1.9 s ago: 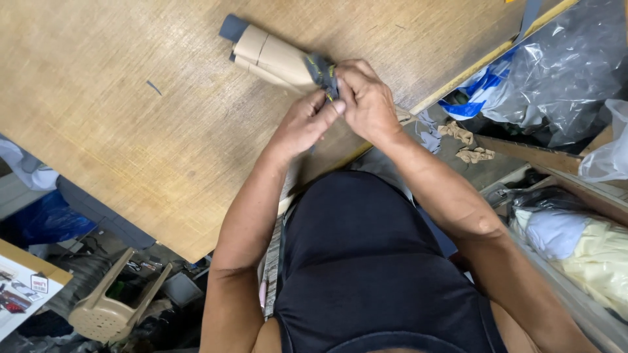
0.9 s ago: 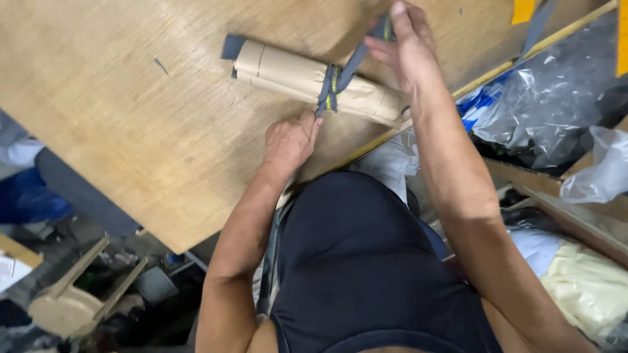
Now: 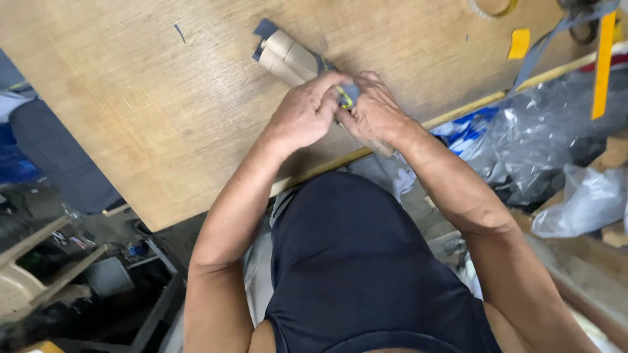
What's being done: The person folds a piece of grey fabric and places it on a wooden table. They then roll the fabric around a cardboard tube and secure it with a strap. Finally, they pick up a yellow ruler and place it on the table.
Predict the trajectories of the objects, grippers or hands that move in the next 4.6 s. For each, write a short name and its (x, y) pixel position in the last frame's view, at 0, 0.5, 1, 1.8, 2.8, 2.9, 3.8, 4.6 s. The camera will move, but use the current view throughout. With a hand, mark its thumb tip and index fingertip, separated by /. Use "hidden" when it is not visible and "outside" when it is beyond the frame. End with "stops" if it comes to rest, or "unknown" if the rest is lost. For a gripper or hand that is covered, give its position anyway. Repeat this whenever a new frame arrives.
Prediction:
rolled bundle of brown paper and grey fabric: (326, 86) (338, 81) (341, 81) (341, 86) (272, 104) (226, 116) hidden hidden
grey tie strap with yellow stripe: (341, 93) (354, 90) (370, 93) (366, 95) (293, 113) (247, 121) hidden hidden
left hand: (339, 92)/(349, 88) (356, 118)/(349, 125) (362, 103)/(356, 84) (348, 96)/(348, 100) (322, 143)/(303, 124) (289, 148)/(273, 134) (93, 310)/(107, 294) (201, 166)/(169, 160)
right hand: (336, 110)/(346, 101) (362, 74)/(350, 86) (376, 103)/(357, 79) (365, 95)/(360, 77) (289, 129)/(299, 106) (249, 145)/(262, 120) (182, 190)/(161, 169) (348, 111)/(342, 85)

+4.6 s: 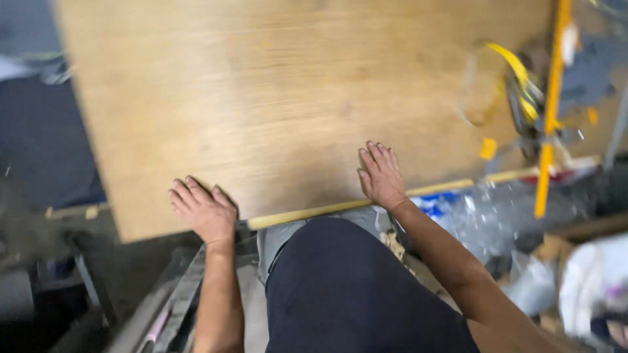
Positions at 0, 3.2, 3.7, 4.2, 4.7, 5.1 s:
long yellow ruler: (556, 74) (556, 74) (556, 74) (556, 74) (584, 59) (561, 71)
right hand: (358, 173)/(359, 151) (501, 140)/(503, 130) (517, 143)/(522, 147) (503, 136)/(502, 134) (551, 133)/(537, 140) (526, 148)/(528, 146)

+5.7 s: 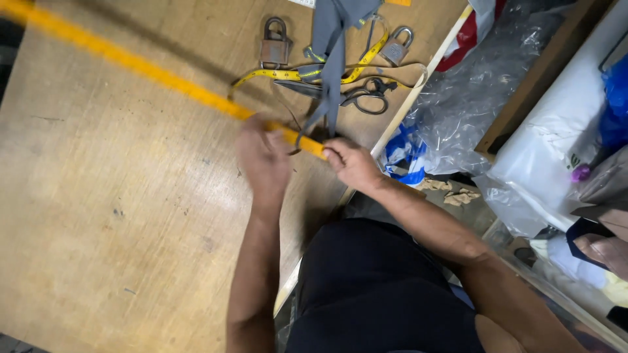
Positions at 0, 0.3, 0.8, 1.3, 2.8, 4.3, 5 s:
long yellow ruler: (172, 82) (182, 173) (183, 204) (223, 201) stops
large grey fabric scrap with thin tails: (336, 29) (336, 29) (336, 29) (290, 58) (280, 89) (280, 89) (283, 113)
long grey fabric scrap with yellow lettering: hidden hidden hidden hidden outside (198, 239) (204, 253)
irregular grey fabric scrap: outside outside outside outside hidden (287, 14) (303, 114)
left hand: (275, 128)/(276, 115) (221, 169)/(222, 166) (215, 202)/(227, 203) (228, 175)/(212, 167) (230, 137)/(198, 132) (208, 263)/(209, 270) (218, 269)/(212, 275)
right hand: (324, 152)/(321, 146) (300, 175)/(297, 171) (358, 38)/(362, 37) (300, 62)/(292, 62) (301, 12)/(288, 14) (306, 6)/outside (330, 115)/(329, 106)

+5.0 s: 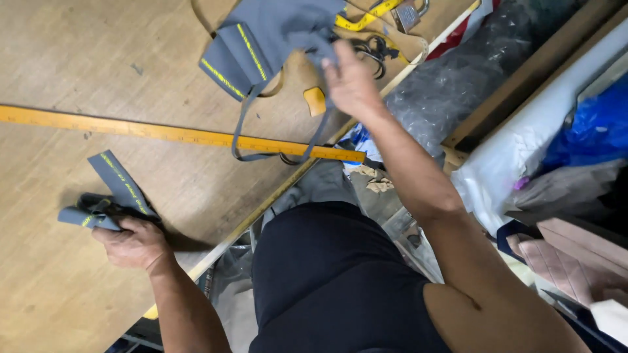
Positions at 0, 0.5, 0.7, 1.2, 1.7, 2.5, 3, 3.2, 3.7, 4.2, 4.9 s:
large grey fabric scrap with thin tails: (270, 39) (332, 116) (288, 207) (273, 119) (229, 229) (203, 284) hidden hidden hidden hidden hidden
long grey fabric scrap with yellow lettering: (113, 199) (115, 204) (121, 206) (152, 219) (189, 227) (195, 293) hidden hidden hidden hidden hidden
irregular grey fabric scrap: (316, 44) (430, 102) (352, 204) (275, 137) (239, 232) hidden hidden hidden hidden hidden hidden
left hand: (121, 223)/(110, 229) (119, 229)/(123, 231) (144, 234)/(147, 232) (184, 251)/(176, 250) (221, 253)/(208, 230) (203, 296)/(189, 305) (236, 254)/(236, 250) (237, 239)/(235, 233) (236, 219)/(240, 220) (232, 216)/(239, 226) (231, 222)/(239, 232)
right hand: (325, 62)/(325, 52) (434, 116)/(437, 97) (354, 241)/(330, 214) (267, 127)/(293, 103) (254, 231)/(243, 221) (288, 152)/(288, 144) outside outside outside unknown

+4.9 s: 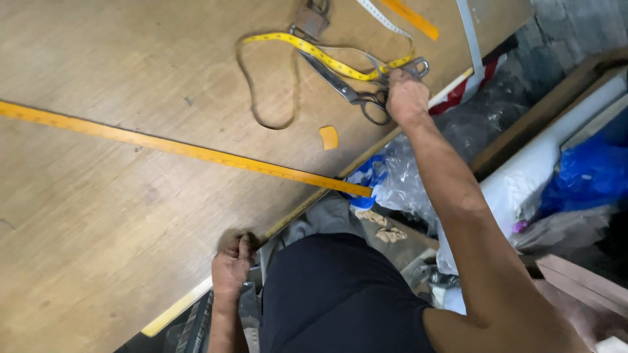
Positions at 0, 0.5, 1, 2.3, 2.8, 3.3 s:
long yellow ruler: (172, 147) (172, 147) (177, 149) (237, 212) (240, 164) (240, 164)
small grey fabric strip with yellow line: hidden (218, 256) (220, 281) (220, 281) (220, 281) hidden
left hand: (245, 237)/(251, 249) (234, 278)/(237, 283) (217, 313)/(218, 313) (215, 238)/(187, 233) (231, 202)/(202, 193) (205, 246)/(171, 247)
right hand: (397, 92)/(396, 80) (230, 252)/(220, 244) (261, 181)/(261, 168) (312, 164)/(316, 135) unknown

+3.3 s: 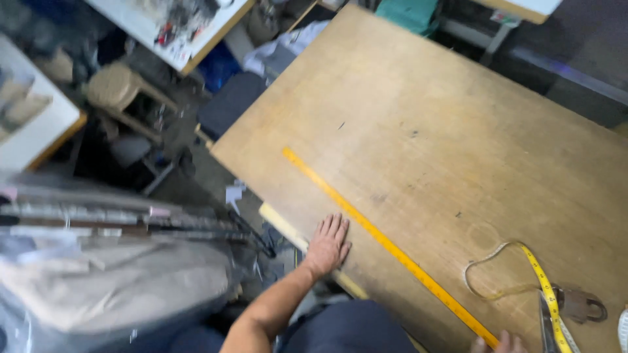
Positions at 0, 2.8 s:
left hand: (350, 245)/(346, 220) (265, 183)/(266, 164)

